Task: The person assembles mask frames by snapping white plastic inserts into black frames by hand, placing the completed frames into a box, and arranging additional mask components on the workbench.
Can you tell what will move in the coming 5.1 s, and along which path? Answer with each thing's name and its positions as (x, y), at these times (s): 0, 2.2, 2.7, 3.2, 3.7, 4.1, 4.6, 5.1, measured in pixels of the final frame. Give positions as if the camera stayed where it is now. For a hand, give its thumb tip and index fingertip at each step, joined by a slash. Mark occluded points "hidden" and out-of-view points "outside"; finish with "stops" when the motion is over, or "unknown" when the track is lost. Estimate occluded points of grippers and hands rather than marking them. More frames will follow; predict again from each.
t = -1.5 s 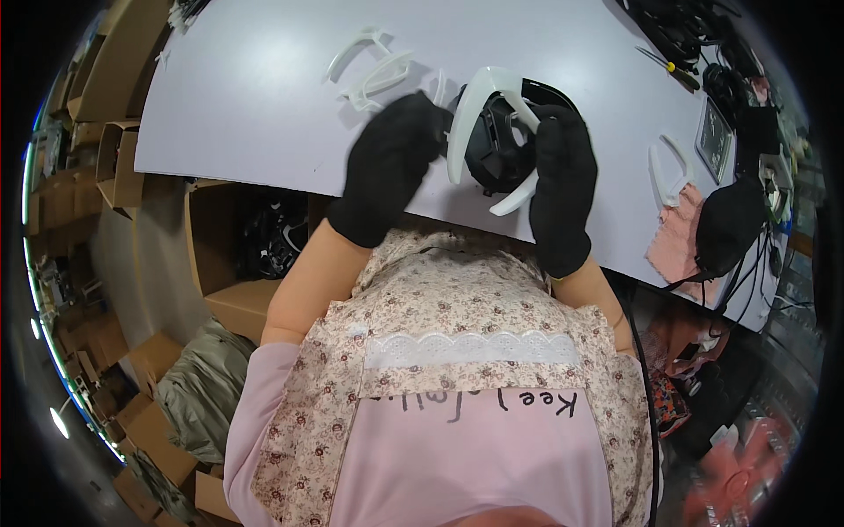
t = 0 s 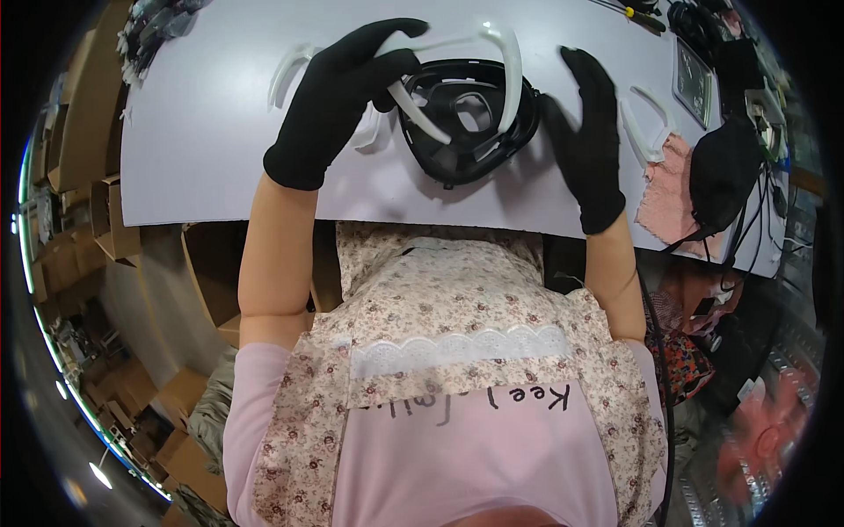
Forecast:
black mask frame: (464, 121) (446, 201) (456, 197) (435, 196) (423, 225) (435, 125) (448, 225) (437, 186)
white plastic insert: (455, 72) (446, 184) (461, 195) (453, 186) (422, 235) (438, 145) (450, 241) (443, 211)
left hand: (405, 57)/(421, 39) (419, 174)/(416, 137) (425, 174)/(411, 135) (413, 191)/(410, 144) (411, 216)/(404, 170) (393, 183)/(390, 149) (426, 204)/(431, 186) (387, 179)/(397, 159)
right hand: (550, 102)/(562, 64) (475, 169)/(487, 129) (497, 166)/(508, 145) (468, 176)/(464, 111) (445, 201)/(451, 171) (484, 147)/(500, 105) (455, 189)/(445, 174) (450, 153)/(450, 104)

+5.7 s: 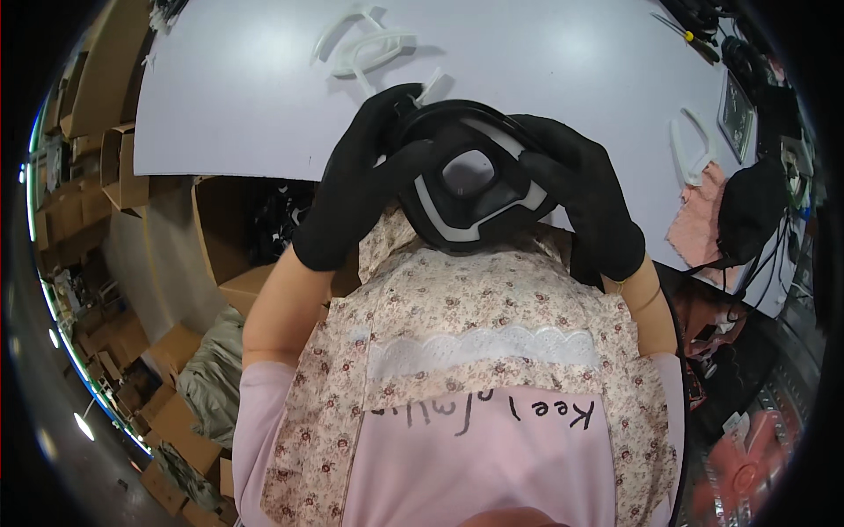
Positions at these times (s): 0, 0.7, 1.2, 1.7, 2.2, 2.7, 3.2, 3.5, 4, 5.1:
black mask frame: (472, 175) (483, 223) (475, 215) (458, 216) (220, 247) hidden hidden hidden hidden hidden
white plastic insert: (483, 195) (487, 243) (481, 232) (468, 214) (219, 244) hidden hidden hidden hidden hidden
black mask frame: hidden hidden hidden hidden hidden hidden outside outside outside (503, 61)
white plastic insert: (392, 72) (392, 72) (392, 72) (392, 72) (392, 72) (392, 72) (384, 82) (379, 88) (370, 77) (484, 160)
left hand: (422, 142)/(411, 91) (457, 191)/(473, 158) (445, 181)/(464, 152) (400, 166)/(426, 174) (205, 252)/(226, 226) (299, 159)/(290, 128) (387, 118)/(376, 101) (375, 149)/(388, 101) (354, 96)/(367, 83) (481, 165)/(494, 143)
right hand: (526, 157)/(508, 126) (499, 181)/(492, 184) (493, 178)/(487, 160) (478, 174)/(474, 139) (626, 78)/(646, 53) unknown

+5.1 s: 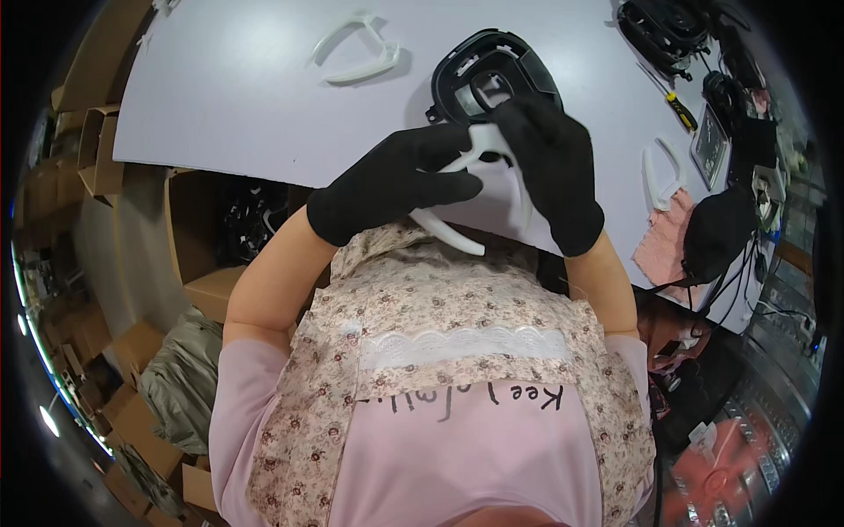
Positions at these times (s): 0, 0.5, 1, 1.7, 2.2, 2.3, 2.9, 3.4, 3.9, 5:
black mask frame: (494, 86) (474, 137) (490, 151) (490, 154) (490, 182) (490, 182) (483, 204) (481, 223) (487, 162) (473, 229)
white plastic insert: (468, 178) (469, 148) (492, 121) (493, 133) (490, 165) (491, 166) (483, 186) (480, 214) (496, 160) (471, 246)
left hand: (465, 182)/(477, 162) (449, 154)/(456, 133) (468, 108)/(465, 78) (468, 120)/(470, 90) (467, 153)/(471, 116) (470, 160)/(470, 126) (456, 169)/(460, 123) (466, 201)/(458, 161) (431, 167)/(437, 126) (448, 203)/(463, 165)
right hand: (496, 130)/(490, 112) (522, 118)/(523, 86) (542, 117)/(542, 93) (538, 134)/(550, 110) (521, 168)/(535, 136) (519, 171)/(534, 138) (514, 181)/(526, 149) (508, 199)/(507, 187) (521, 199)/(543, 140) (493, 215)/(496, 194)

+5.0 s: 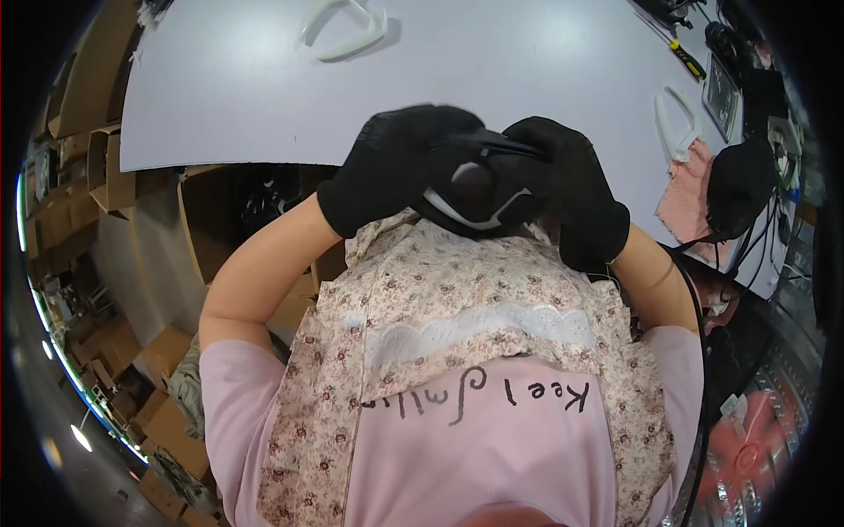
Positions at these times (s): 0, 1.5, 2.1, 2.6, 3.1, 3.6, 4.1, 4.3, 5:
black mask frame: (480, 184) (473, 156) (445, 125) (467, 119) (479, 187) (495, 207) (457, 148) (442, 137) (361, 138)
white plastic insert: (480, 204) (466, 179) (451, 144) (475, 111) (473, 171) (490, 191) (468, 138) (455, 130) (365, 125)
left hand: (450, 161)/(462, 121) (426, 147)/(433, 130) (427, 183)/(411, 123) (448, 136)/(451, 106) (433, 167)/(454, 164) (457, 204)/(482, 202) (415, 155)/(432, 140) (362, 113)/(417, 110) (293, 169)/(308, 125)
right hand: (499, 168)/(501, 148) (483, 117)/(487, 82) (492, 163)/(490, 106) (482, 109)/(494, 58) (471, 180)/(459, 92) (471, 191)/(471, 126) (514, 141)/(498, 102) (507, 149)/(490, 112) (483, 68)/(478, 35)

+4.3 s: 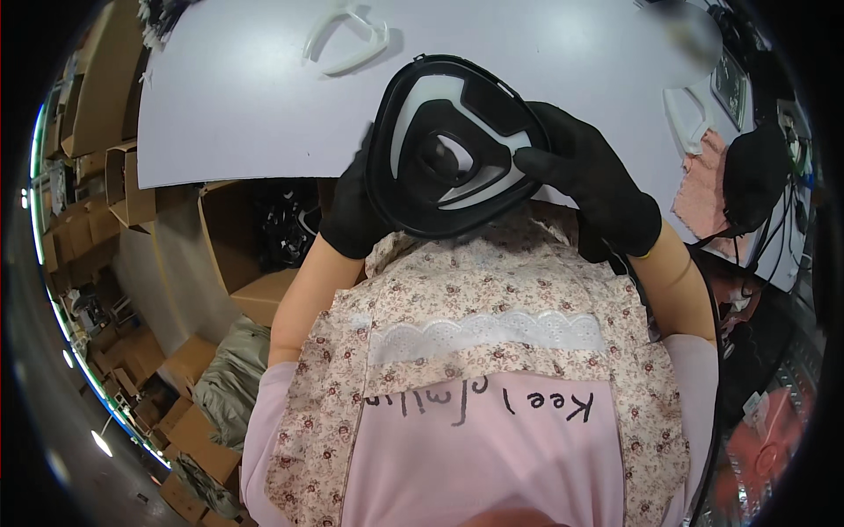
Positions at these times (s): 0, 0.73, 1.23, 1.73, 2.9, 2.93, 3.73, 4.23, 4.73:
black mask frame: (452, 146) (374, 150) (296, 230) hidden hidden hidden hidden hidden hidden
white plastic insert: (464, 138) (377, 137) (303, 226) hidden hidden hidden hidden hidden hidden
black mask frame: hidden hidden outside outside (499, 72) (502, 74) (502, 74) (493, 114) (490, 123)
white plastic insert: (347, 41) (347, 41) (347, 41) (348, 26) (472, 35) (480, 20) (621, 40) (577, 64) (499, 105)
left hand: (372, 126)/(427, 119) (308, 184)/(321, 139) (271, 246)/(265, 237) (330, 31)/(315, 12) (486, 85)/(485, 46) (483, 79)/(477, 44) (496, 38)/(532, 3) (432, 117)/(424, 80) (478, 87)/(491, 58)
right hand: (517, 156)/(499, 118) (488, 74)/(481, 40) unknown

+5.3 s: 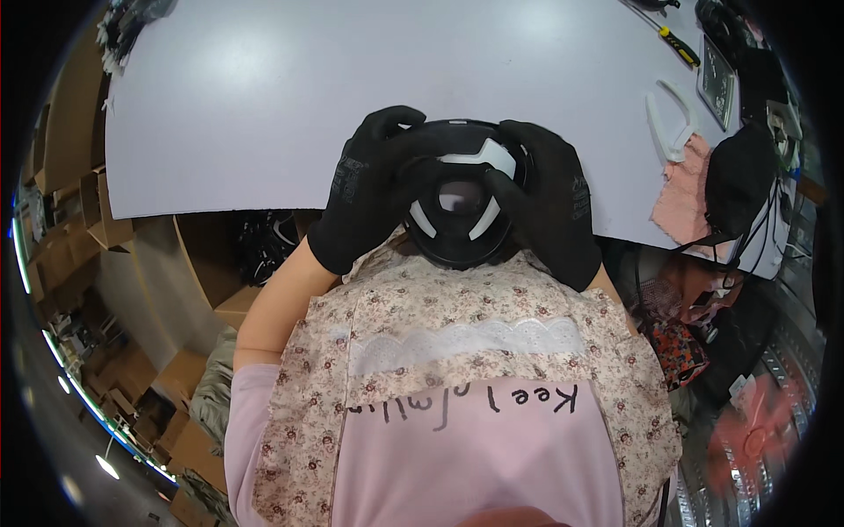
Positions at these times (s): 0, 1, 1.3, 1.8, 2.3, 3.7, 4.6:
black mask frame: (462, 194) (467, 212) (469, 212) (460, 210) (462, 214) (462, 224) (453, 165)
white plastic insert: (462, 174) (464, 198) (463, 197) (455, 198) (456, 207) (452, 215) (456, 154)
left hand: (431, 165)/(436, 136) (442, 212)/(432, 152) (444, 207)/(424, 161) (433, 219)/(415, 171) (437, 228)/(417, 179) (426, 233)/(414, 171) (421, 172)/(417, 126)
right hand: (498, 169)/(512, 127) (497, 200)/(500, 144) (502, 201)/(513, 143) (495, 193)/(500, 131) (494, 170)/(488, 128) (471, 184)/(477, 153) (520, 148)/(545, 102)

